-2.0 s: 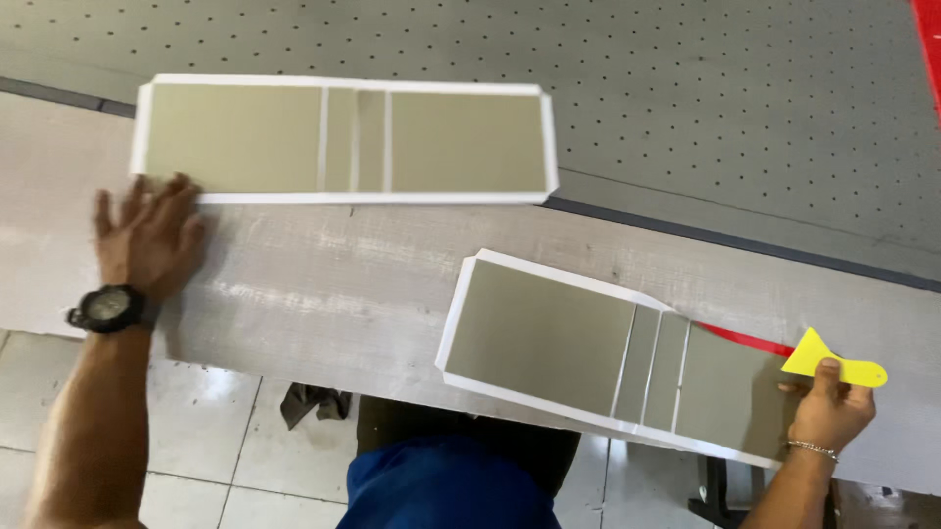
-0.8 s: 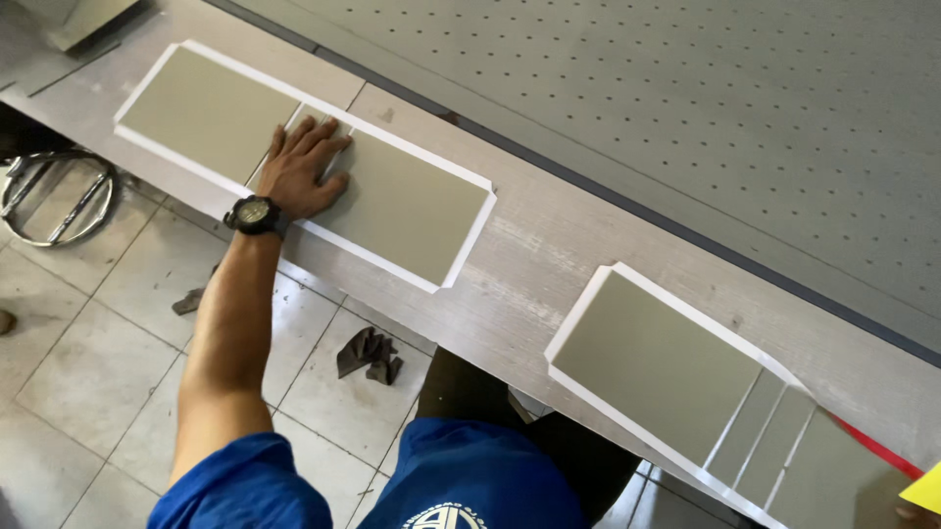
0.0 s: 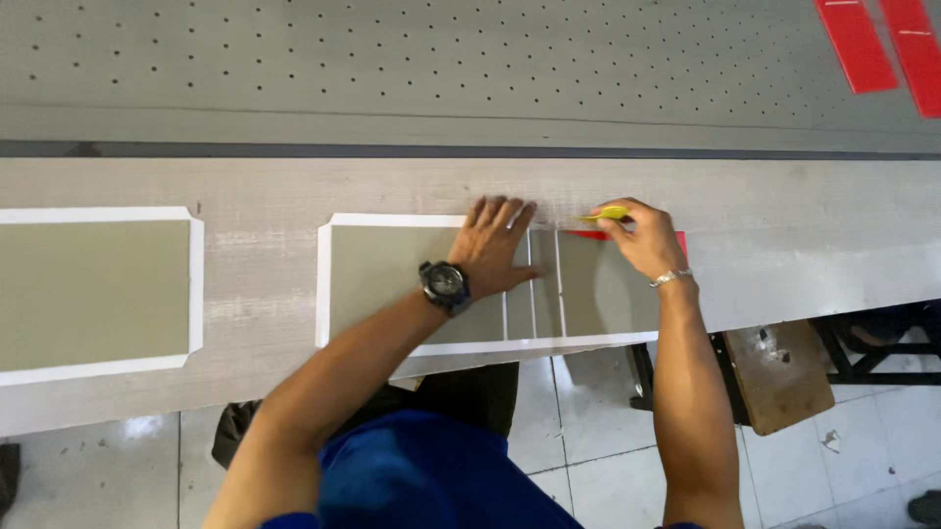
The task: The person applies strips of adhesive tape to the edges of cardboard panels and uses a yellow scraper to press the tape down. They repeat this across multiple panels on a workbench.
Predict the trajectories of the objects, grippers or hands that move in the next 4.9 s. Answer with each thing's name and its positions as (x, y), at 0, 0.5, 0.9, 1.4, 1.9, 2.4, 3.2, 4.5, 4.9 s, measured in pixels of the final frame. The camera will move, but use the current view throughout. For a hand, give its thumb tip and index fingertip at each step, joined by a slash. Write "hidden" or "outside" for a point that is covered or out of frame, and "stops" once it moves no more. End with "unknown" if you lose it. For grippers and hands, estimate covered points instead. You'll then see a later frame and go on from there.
yellow plastic scraper: (607, 215) (578, 271) (603, 260) (543, 268) (492, 249) (535, 218) (399, 267) (720, 245) (733, 278)
grey cardboard panel with red cover: (518, 284) (520, 285) (516, 287) (508, 284) (506, 281) (503, 287) (495, 290) (515, 292) (513, 252)
left hand: (541, 274)/(532, 203) (536, 283)/(530, 237) (518, 294)/(517, 243) (503, 288)/(494, 234) (478, 286)/(461, 233) (460, 295)/(450, 239) (392, 282)/(367, 231) (557, 298)/(542, 224) (519, 196)/(512, 189)
right hand: (596, 222)/(596, 211) (590, 284)/(567, 267) (610, 270)/(600, 258) (553, 277)/(534, 269) (504, 260)/(483, 257) (538, 239)/(534, 225) (411, 270)/(392, 268) (707, 246)/(714, 248) (728, 268)/(733, 263)

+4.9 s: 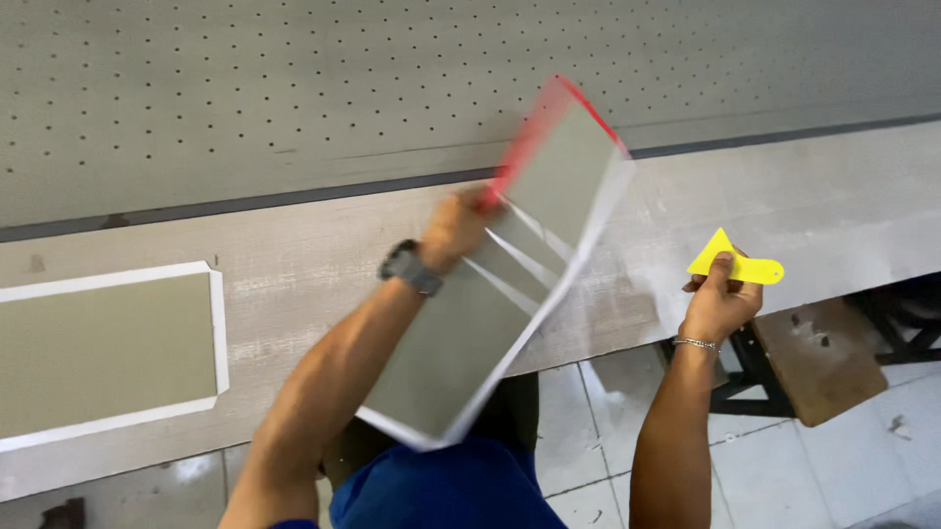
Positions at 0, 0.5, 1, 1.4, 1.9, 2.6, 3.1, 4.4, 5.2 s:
yellow plastic scraper: (731, 263) (716, 297) (654, 299) (690, 308) (682, 285) (666, 258) (651, 246) (625, 222) (632, 285)
grey cardboard panel with red cover: (507, 264) (472, 274) (474, 299) (481, 340) (493, 339) (482, 336) (463, 328) (476, 328) (483, 301)
left hand: (505, 211)/(500, 205) (494, 392)/(501, 395) (502, 314)/(505, 266) (558, 292)/(564, 257) (618, 270)/(641, 237) (613, 253)/(622, 250) (591, 216)/(608, 208) (573, 311)/(540, 237) (584, 296)/(576, 255)
right hand: (725, 254)/(729, 249) (703, 292)/(706, 290) (639, 300)/(652, 304) (683, 309)/(695, 305) (672, 292)/(684, 294) (655, 266)/(659, 273) (633, 245)/(631, 239) (620, 244)/(620, 234) (654, 307)/(624, 280)

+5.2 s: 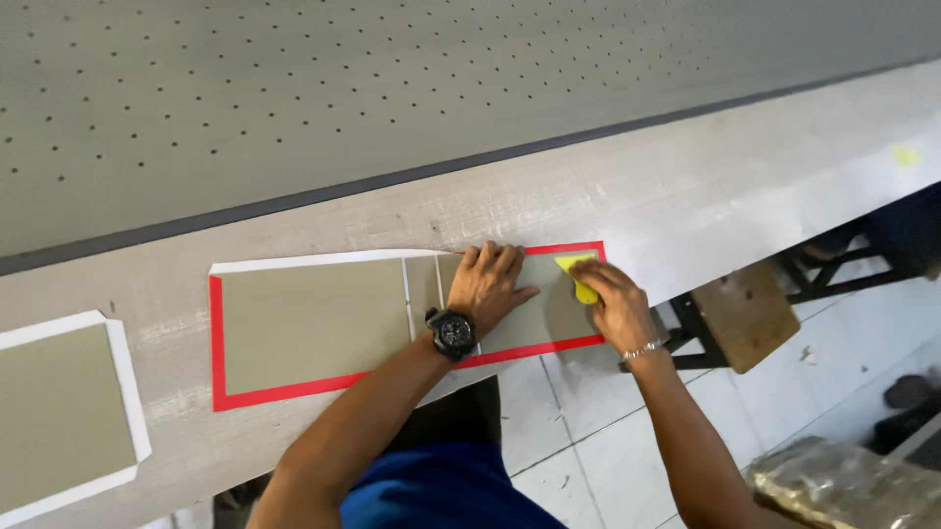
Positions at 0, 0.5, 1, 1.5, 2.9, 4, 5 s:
yellow plastic scraper: (579, 275) (594, 267) (622, 248) (535, 263) (480, 261) (571, 221) (384, 281)
grey cardboard panel with red cover: (432, 312) (431, 308) (433, 308) (428, 315) (437, 309) (480, 296) (474, 299)
left hand: (534, 292)/(522, 251) (526, 307)/(513, 260) (526, 306)/(511, 263) (493, 306)/(487, 253) (411, 305)/(402, 265) (422, 314)/(409, 266) (342, 316)/(329, 286)
right hand: (602, 294)/(572, 272) (611, 280)/(589, 265) (609, 262)/(607, 251) (537, 269)/(539, 265) (482, 266)/(487, 264) (566, 232)/(572, 225) (390, 287)/(378, 285)

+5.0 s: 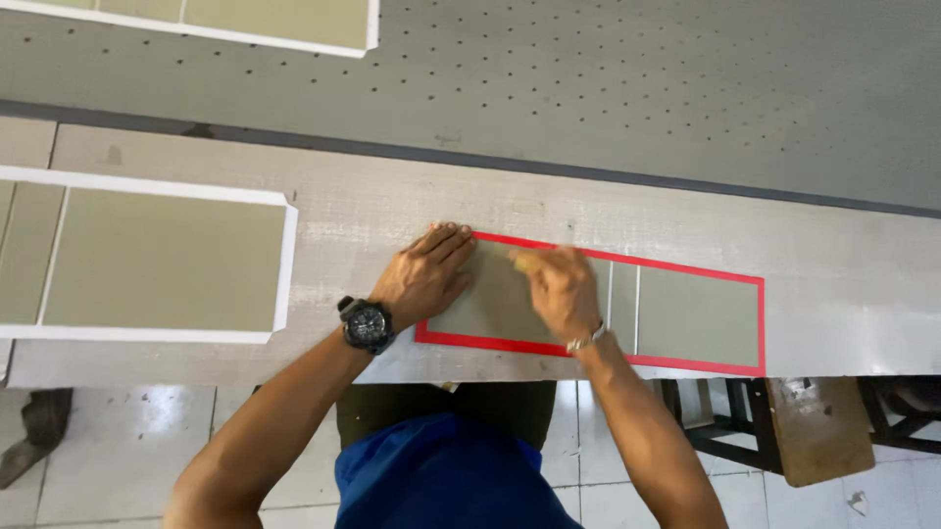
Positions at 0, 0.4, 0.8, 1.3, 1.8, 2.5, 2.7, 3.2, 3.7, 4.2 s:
yellow plastic scraper: (522, 259) (479, 217) (769, 294) (788, 305) (791, 112) (751, 191) (720, 286) (724, 309) (766, 312) (725, 306)
grey cardboard panel with red cover: (600, 304) (607, 305) (611, 302) (610, 306) outside outside stops
grey cardboard panel with white flaps and red cover: (81, 259) (81, 259) (81, 259) (81, 259) (47, 256) (577, 294) (583, 295) (607, 298) (655, 305) (612, 303)
grey cardboard panel with white flaps: (184, 15) (184, 15) (184, 15) (184, 15) (184, 15) (184, 15) (184, 15) (467, 24) (156, 187) (22, 238)
left hand: (473, 275)/(474, 245) (446, 261)/(455, 234) (448, 261)/(452, 229) (423, 230)/(419, 208) (200, 257)/(120, 237) (657, 341)/(630, 313) (601, 202)/(584, 174) (394, 112)/(376, 73) (136, 223)/(86, 226) outside
right hand: (525, 266)/(515, 260) (480, 219)/(489, 216) (766, 296)/(774, 307) (788, 303)/(789, 321) (821, 108)/(841, 107) (746, 198)/(757, 189) (713, 282)/(722, 266) (712, 312)/(713, 318) (761, 314)/(748, 331) (717, 311)/(712, 313)

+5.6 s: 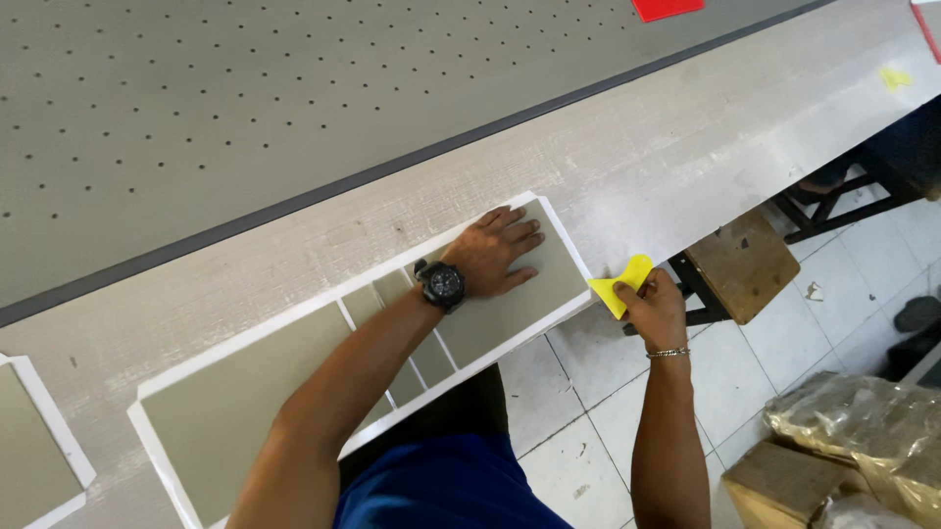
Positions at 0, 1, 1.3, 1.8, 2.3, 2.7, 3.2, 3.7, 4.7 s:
yellow plastic scraper: (620, 285) (563, 187) (593, 238) (593, 251) (541, 281) (578, 230) (581, 251) (583, 271) (576, 181)
grey cardboard panel with white flaps and red cover: (385, 350) (385, 351) (384, 350) (383, 358) (383, 359) (386, 354) (381, 350) (384, 351) (390, 324)
left hand: (537, 273)/(539, 240) (532, 266)/(532, 225) (527, 261)/(535, 225) (536, 257)/(563, 232) (541, 230)/(548, 233) (532, 215)/(534, 218) (537, 222)/(544, 224) (510, 203)/(516, 198) (490, 271)/(457, 225)
right hand: (619, 284)/(634, 282) (556, 200)/(563, 183) (576, 253)/(585, 237) (578, 256)/(584, 242) (544, 299)/(539, 277) (575, 247)/(572, 238) (580, 257)/(573, 253) (584, 272)/(585, 267) (580, 190)/(575, 178)

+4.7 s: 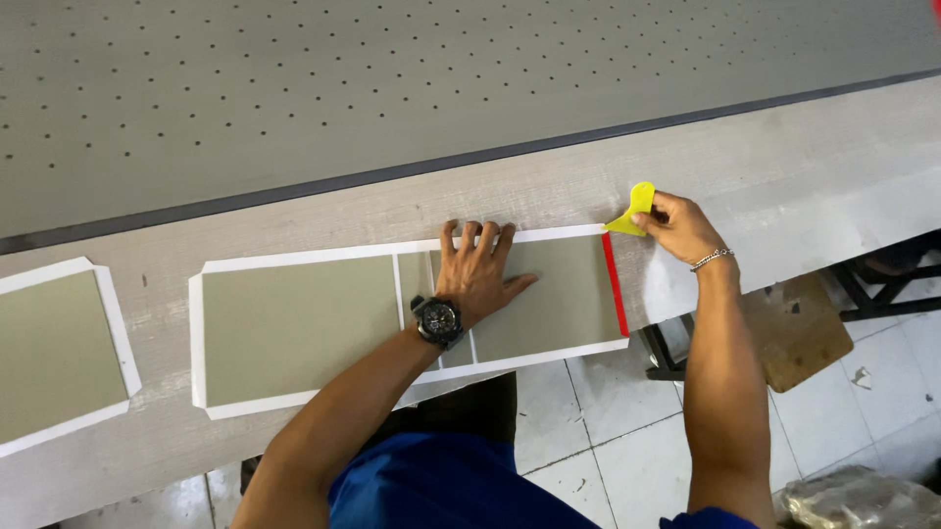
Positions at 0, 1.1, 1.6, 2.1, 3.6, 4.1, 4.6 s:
yellow plastic scraper: (634, 210) (590, 266) (572, 242) (599, 277) (513, 228) (489, 211) (482, 262)
grey cardboard panel with white flaps and red cover: (426, 312) (421, 308) (422, 312) (418, 315) (459, 296) (452, 298) (449, 298)
left hand: (533, 280)/(510, 229) (531, 281)/(519, 249) (509, 310)/(507, 258) (447, 297)/(442, 236) (410, 269)/(407, 237) (393, 285)/(377, 246) (395, 290)/(417, 262)
right hand: (636, 220)/(633, 206) (603, 286)/(590, 269) (577, 258)/(572, 245) (587, 277)/(592, 270) (508, 236)/(515, 236) (481, 224)/(490, 220) (472, 268)/(477, 268)

